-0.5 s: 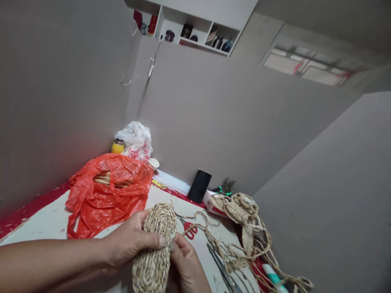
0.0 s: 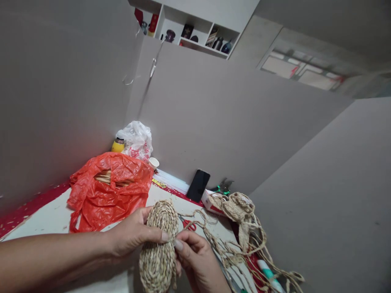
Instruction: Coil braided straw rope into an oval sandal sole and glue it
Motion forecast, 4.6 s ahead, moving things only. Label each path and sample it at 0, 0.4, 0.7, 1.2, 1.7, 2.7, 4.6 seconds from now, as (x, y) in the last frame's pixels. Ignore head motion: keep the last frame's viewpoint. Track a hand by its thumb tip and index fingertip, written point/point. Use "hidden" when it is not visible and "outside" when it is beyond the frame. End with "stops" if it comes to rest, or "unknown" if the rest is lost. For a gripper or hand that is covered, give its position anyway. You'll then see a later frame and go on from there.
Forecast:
coiled straw sandal sole: (159, 246) (159, 246) (159, 246) (158, 230) (167, 231) (164, 223) (174, 231)
braided straw rope: (176, 269) (176, 269) (176, 269) (175, 268) (177, 277) hidden (190, 276)
left hand: (170, 238)/(171, 224) (172, 242)/(173, 229) (174, 241)/(171, 230) (169, 216)/(168, 218) (173, 230)/(169, 237) (171, 223)/(166, 230) (177, 243)/(176, 240)
right hand: (174, 241)/(174, 247) (175, 246)/(176, 251) (170, 244)/(170, 250) (169, 232)/(169, 237) (175, 235)/(169, 239) (171, 226)/(166, 223) (183, 237)/(180, 229)

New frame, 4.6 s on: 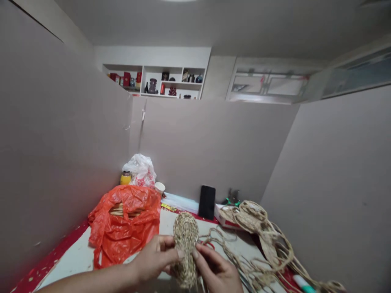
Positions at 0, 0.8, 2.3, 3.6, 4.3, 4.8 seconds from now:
coiled straw sandal sole: (185, 249) (165, 234) (146, 178) (192, 225) (179, 228) (179, 231)
braided straw rope: (202, 283) (187, 262) (170, 239) (198, 271) (189, 274) (190, 266)
left hand: (187, 257)/(190, 258) (173, 231)/(177, 226) (151, 176)/(156, 171) (188, 223)/(198, 222) (182, 218)/(184, 225) unknown
right hand: (194, 253)/(192, 248) (180, 266)/(175, 250) (210, 216)/(212, 216) (202, 220)/(195, 220) (224, 207)/(222, 205) (207, 210)/(199, 213)

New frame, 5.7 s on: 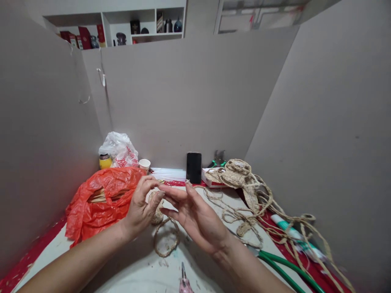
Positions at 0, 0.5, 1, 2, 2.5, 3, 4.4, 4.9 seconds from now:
coiled straw sandal sole: (157, 212) (157, 212) (157, 212) (157, 212) (156, 211) hidden (187, 228) (185, 219)
braided straw rope: (173, 240) (173, 240) (173, 240) (173, 240) (173, 240) hidden (140, 261) (144, 259)
left hand: (160, 193)/(162, 189) (149, 184)/(148, 199) (154, 183)/(151, 191) (150, 176)/(147, 191) (165, 201)/(158, 188) unknown
right hand: (185, 181)/(161, 187) (176, 194)/(152, 189) (169, 198)/(171, 175) (174, 188)/(170, 194) (171, 197)/(170, 199) (185, 179)/(181, 181) (214, 171)/(190, 172) (219, 172)/(187, 164)

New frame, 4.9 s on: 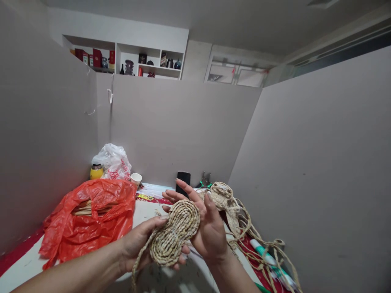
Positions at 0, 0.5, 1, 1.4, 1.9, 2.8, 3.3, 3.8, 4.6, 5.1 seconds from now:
coiled straw sandal sole: (175, 233) (163, 201) (158, 209) (153, 217) (153, 215) (153, 222) (156, 231) (154, 237) stops
braided straw rope: (136, 267) (138, 254) (165, 253) (165, 256) (166, 256) (169, 258) (172, 258) (172, 263) stops
left hand: (166, 216)/(185, 234) (162, 206)/(163, 198) (164, 210)/(162, 192) (161, 208)/(167, 206) (162, 208)/(164, 204) (169, 218)/(167, 218) (168, 221)/(168, 213) (166, 218)/(163, 216) (163, 215)/(161, 215) (160, 213)/(159, 213)
right hand: (205, 191)/(180, 182) (194, 190)/(190, 194) (173, 200)/(172, 207) (175, 201)/(170, 208) (167, 208)/(168, 210) (171, 209)/(169, 200) (169, 212)/(169, 210) (167, 215)/(168, 212) (163, 217)/(165, 211) (175, 206)/(166, 202)

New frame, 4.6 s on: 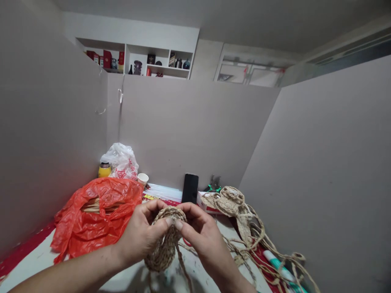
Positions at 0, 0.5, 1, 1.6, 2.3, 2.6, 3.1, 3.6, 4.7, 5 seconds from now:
coiled straw sandal sole: (164, 238) (165, 239) (154, 217) (184, 195) (172, 206) (170, 209) (168, 205) (160, 235) stops
braided straw rope: (183, 269) (183, 267) (174, 239) (165, 247) (159, 253) (159, 253) (170, 267) (179, 278) stops
left hand: (174, 218)/(172, 218) (171, 216)/(170, 215) (154, 193)/(156, 191) (139, 176)/(140, 178) (159, 194)/(175, 207) (162, 201)/(181, 213) (143, 180)/(148, 182) (166, 204)/(159, 186) (176, 213)/(172, 213) (157, 190)/(152, 200)
right hand: (175, 220)/(176, 214) (187, 210)/(177, 204) (153, 246)/(154, 244) (181, 212)/(179, 218) (176, 224)/(169, 226) (175, 226)/(164, 230) (169, 220)/(164, 223) (179, 208)/(176, 216) (209, 213)/(206, 236) (218, 202)/(217, 229)

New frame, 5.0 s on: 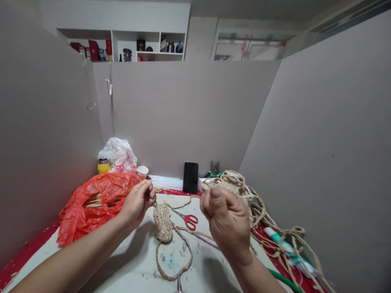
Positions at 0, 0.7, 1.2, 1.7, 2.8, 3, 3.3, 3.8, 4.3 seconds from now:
coiled straw sandal sole: (162, 222) (162, 222) (159, 224) (154, 205) (147, 192) (149, 196) (150, 199) (146, 195) (134, 188)
braided straw rope: (182, 260) (182, 260) (182, 260) (175, 256) (176, 225) (175, 215) (174, 221) (168, 226) (159, 224)
left hand: (154, 181)/(150, 191) (155, 193)/(155, 192) (160, 209)/(157, 203) (164, 197)/(166, 195) (154, 184)/(161, 184) (156, 187)/(163, 185) (155, 188)/(160, 186) (150, 186)/(155, 183) (141, 179)/(144, 174)
right hand: (214, 186)/(215, 213) (172, 205)/(176, 207) (166, 213)/(169, 212) (167, 200)/(174, 189) (172, 213)/(171, 208) (174, 215)/(175, 219) (172, 220)/(170, 221) (170, 225)/(162, 222) (158, 228)/(157, 202)

